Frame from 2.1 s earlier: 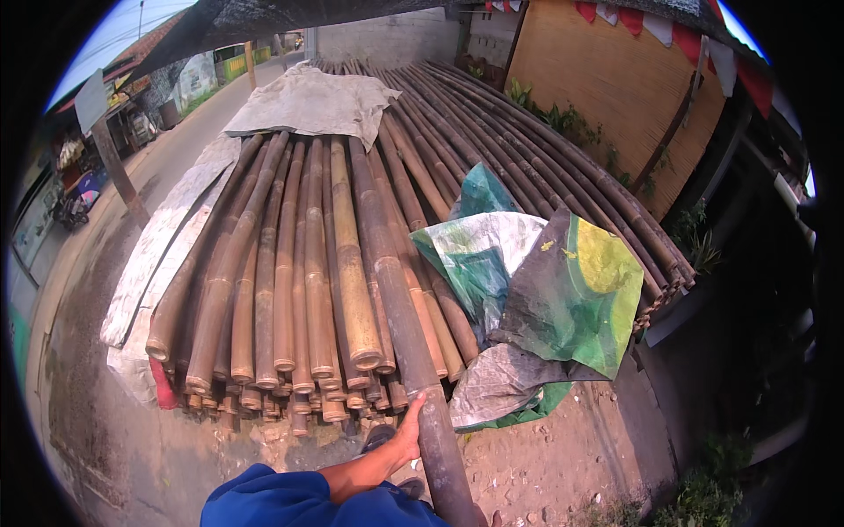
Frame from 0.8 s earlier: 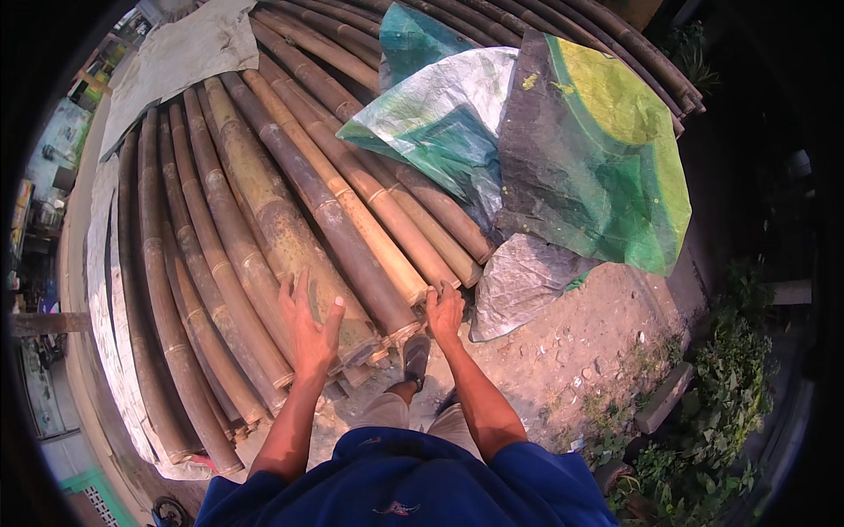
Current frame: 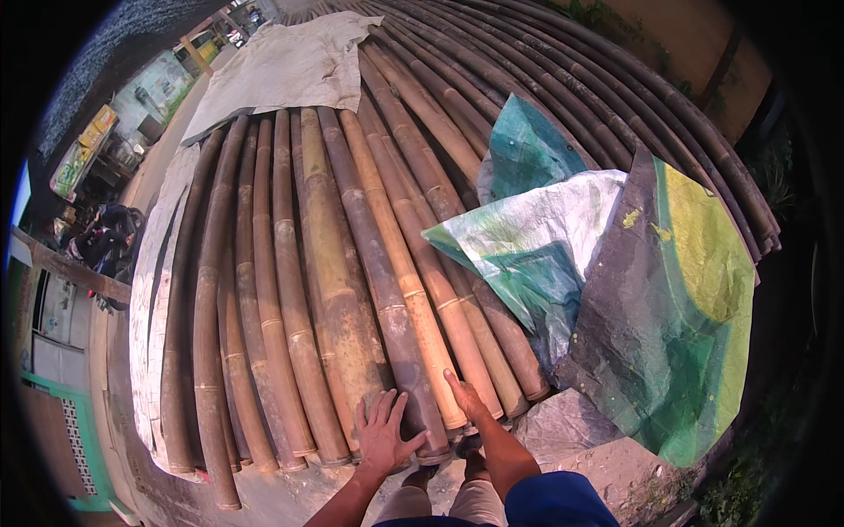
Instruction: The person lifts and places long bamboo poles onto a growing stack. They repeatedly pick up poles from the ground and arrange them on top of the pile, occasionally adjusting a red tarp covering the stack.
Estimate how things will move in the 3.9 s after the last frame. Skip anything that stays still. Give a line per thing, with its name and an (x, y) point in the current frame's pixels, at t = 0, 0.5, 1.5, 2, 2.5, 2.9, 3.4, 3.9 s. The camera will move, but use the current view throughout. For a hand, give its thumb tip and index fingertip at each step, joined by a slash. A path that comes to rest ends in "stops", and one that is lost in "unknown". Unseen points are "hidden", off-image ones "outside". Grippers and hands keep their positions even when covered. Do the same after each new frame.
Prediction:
dark brown bamboo pole: (372, 257) (372, 257) (372, 257) (372, 257) (355, 266) (370, 276) (374, 283) (378, 286)
light orange bamboo pole: (393, 244) (411, 238) (371, 273) (355, 274) stops
reddish bamboo pole with white patches: hidden hidden (425, 295) (411, 292) (390, 284) (386, 280) (387, 285) (388, 290)
left hand: (428, 432)/(402, 394) (421, 421)/(397, 390) (448, 412)/(444, 383) (437, 432)/(420, 422) (415, 455)/(402, 439) (432, 458)/(430, 425) (435, 457)/(430, 426) (439, 454)/(432, 428)
right hand: (446, 372)/(451, 385) (480, 367)/(481, 381) (393, 474)/(411, 431) (457, 425)/(447, 427) (417, 400)/(429, 399) (417, 387)/(416, 395) (417, 389)/(421, 400) (422, 382)/(419, 393)

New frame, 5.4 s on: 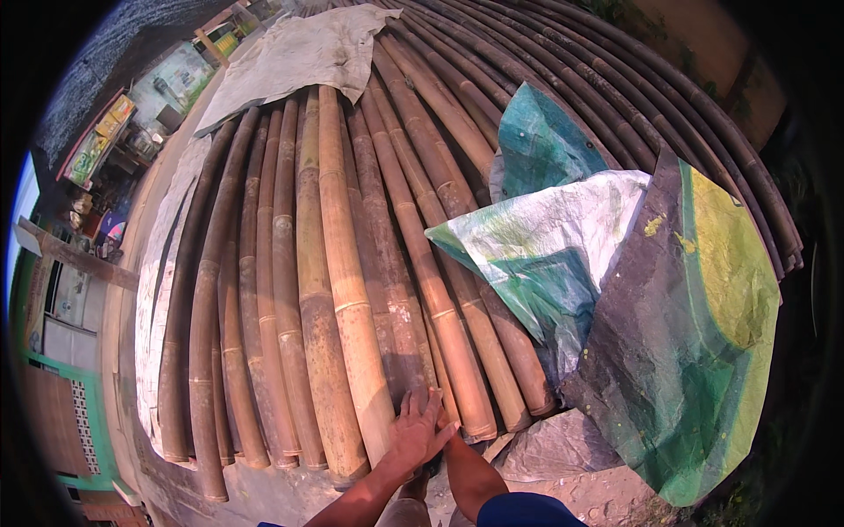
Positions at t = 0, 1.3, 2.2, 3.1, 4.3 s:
reddish bamboo pole with white patches: (393, 263) (401, 220) (417, 149) (409, 246) (406, 222)
thick yellowish bamboo pole: (314, 277) (314, 277) (314, 277) (314, 277) (321, 294)
left hand: (454, 426)/(434, 387) (429, 366)/(431, 381) (388, 361)/(512, 343) (450, 383)/(443, 382) (371, 440)/(324, 414)
right hand: (427, 384)/(426, 401) (467, 377)/(454, 397) (542, 447)/(514, 405) (455, 399)/(454, 404) (464, 376)/(482, 349)

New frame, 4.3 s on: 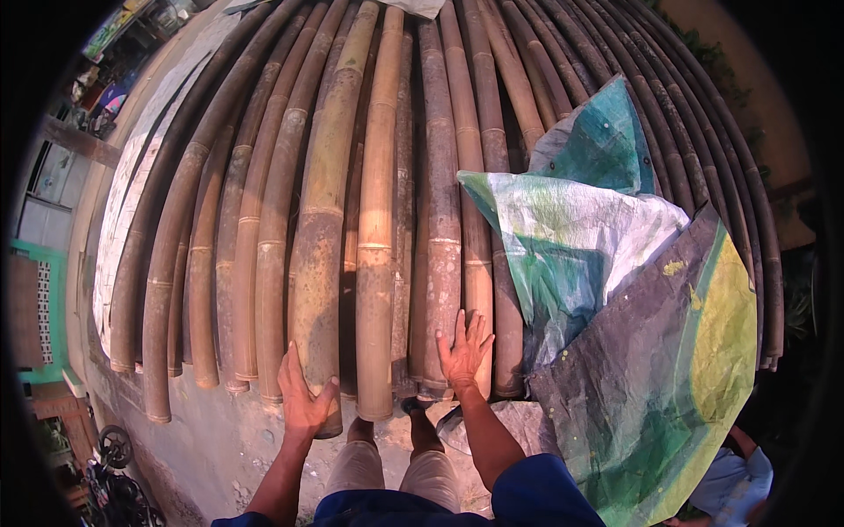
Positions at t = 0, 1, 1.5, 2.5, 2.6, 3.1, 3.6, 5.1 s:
thick yellowish bamboo pole: (322, 211) (335, 233) (372, 227) (385, 207) (377, 201) (371, 176) stops
long grey-brown bamboo pole: (178, 198) (178, 198) (178, 198) (178, 198) (178, 198) (178, 198) (178, 198) (254, 205)
left hand: (333, 383)/(289, 344) (354, 375)/(310, 340) (425, 383)/(396, 351) (388, 407)/(349, 396) (383, 399)/(339, 388) (308, 410)/(294, 408) (222, 377)/(200, 380) (254, 387)/(287, 387)
right hand: (440, 333)/(467, 312) (469, 336)/(477, 327) (378, 311)/(384, 278) (394, 331)/(417, 292) (391, 326)/(416, 291) (388, 327)/(414, 291) (386, 326)/(413, 291) (441, 394)/(455, 385)

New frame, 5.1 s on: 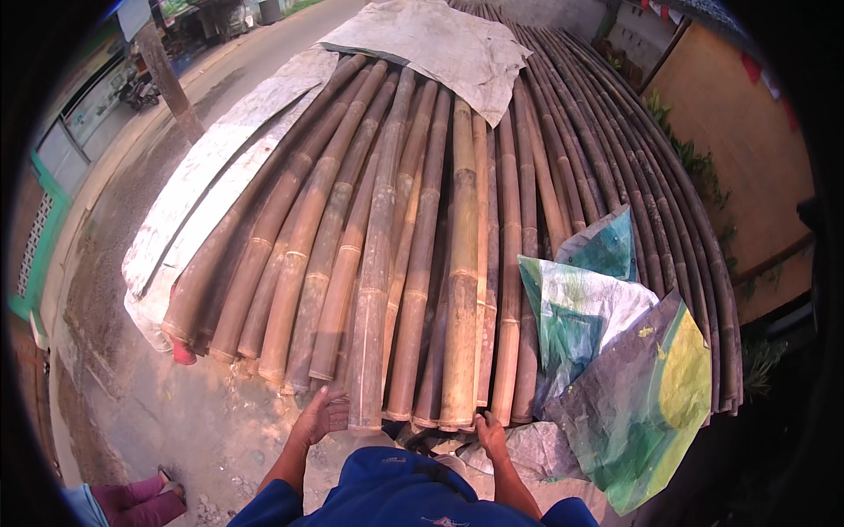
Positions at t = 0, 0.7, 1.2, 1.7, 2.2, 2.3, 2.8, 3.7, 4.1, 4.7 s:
long grey-brown bamboo pole: (378, 237) (336, 243) (354, 242) (359, 233) stops
thick tan mottled bamboo pole: (235, 217) (235, 217) (235, 217) (235, 217) (235, 217) (235, 217) (235, 217) (234, 241) stops
left hand: (325, 389)/(346, 397) (303, 377)/(314, 383) (311, 376)/(299, 366) (236, 361)/(207, 356) (250, 398)/(232, 402) (240, 399)/(223, 403) (243, 349)/(218, 337) (201, 327)/(187, 318) (199, 312)/(184, 306) (200, 311)/(185, 306)
right hand: (479, 415)/(484, 413) (476, 423)/(477, 423) (473, 427)/(469, 428) (472, 445)/(471, 448) (472, 441)/(473, 440) (468, 448)/(468, 448) (474, 487)/(473, 484) (438, 447)/(438, 447) (434, 458)/(435, 459) (438, 413)/(443, 408)

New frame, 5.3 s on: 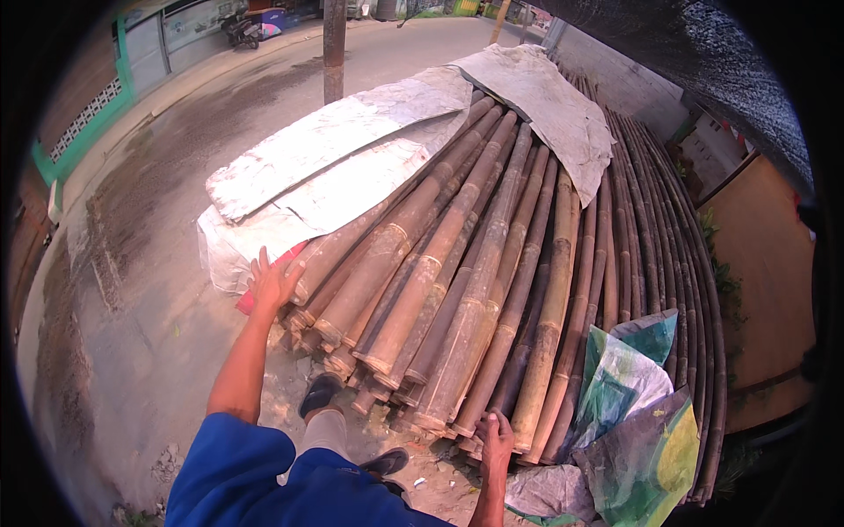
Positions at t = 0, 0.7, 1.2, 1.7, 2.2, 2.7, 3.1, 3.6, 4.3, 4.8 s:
thick tan mottled bamboo pole: (369, 221) (369, 221) (372, 195) (379, 182) (380, 188) (388, 185) (377, 192) (392, 206) stops
red and white tarp: (336, 165) (314, 171) (282, 138) (281, 123) (284, 128) (275, 131) stops
left hand: (304, 269)/(288, 262) (287, 256)/(288, 241) (223, 125)/(229, 128) (204, 110)/(210, 111) (203, 118)/(209, 118) (198, 126)/(205, 125) (197, 121)/(204, 121) (206, 117)/(212, 117) (214, 112)/(220, 113) (204, 116)/(210, 116)
right hand: (491, 414)/(490, 409) (274, 293)/(282, 291) (276, 286)/(285, 285) (282, 275)/(297, 273) (268, 295)/(282, 293) (294, 302)/(301, 297) (276, 287)/(292, 276) (315, 247)/(329, 269) (340, 253)/(331, 277) (313, 243)/(323, 280)

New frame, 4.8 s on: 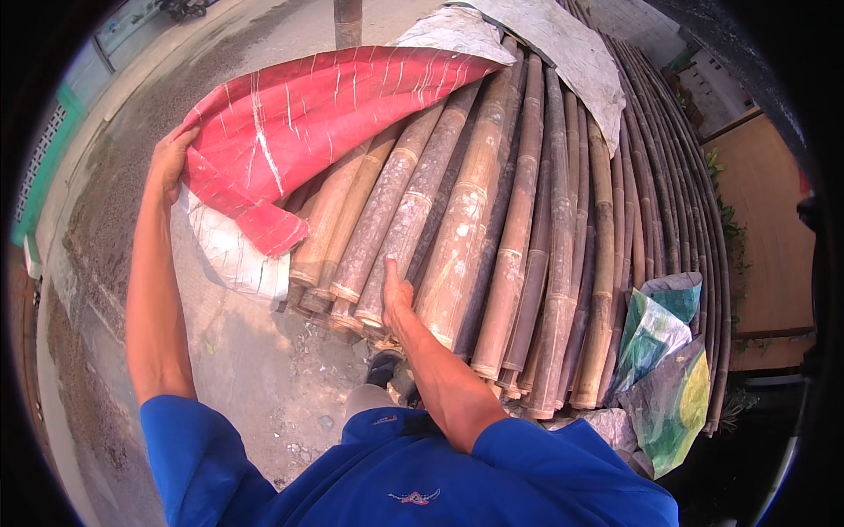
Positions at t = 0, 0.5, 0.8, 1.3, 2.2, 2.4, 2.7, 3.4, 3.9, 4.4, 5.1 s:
red and white tarp: (297, 125) (321, 119) (311, 114) (289, 118) (278, 148) (272, 155) (257, 168) (233, 184) (245, 174) (297, 150) (403, 170)
left hand: (195, 128)/(201, 123) (191, 157)/(198, 153) (182, 147)/(187, 143) (174, 128)/(180, 120) (197, 136)/(203, 126) (198, 148)/(202, 123) (185, 138)/(180, 121) (189, 122)/(195, 96) (188, 140)/(180, 134) (179, 156)/(174, 150) (331, 322)/(327, 313)
right hand: (390, 256)/(397, 285) (376, 254)/(384, 279) (375, 255)/(387, 278) (356, 262)/(382, 252) (371, 233)/(366, 243) (363, 236)/(354, 245) (369, 231)/(353, 244) (364, 232)/(353, 245) (363, 232)/(348, 247) (353, 242)/(349, 252) (479, 365)/(472, 354)

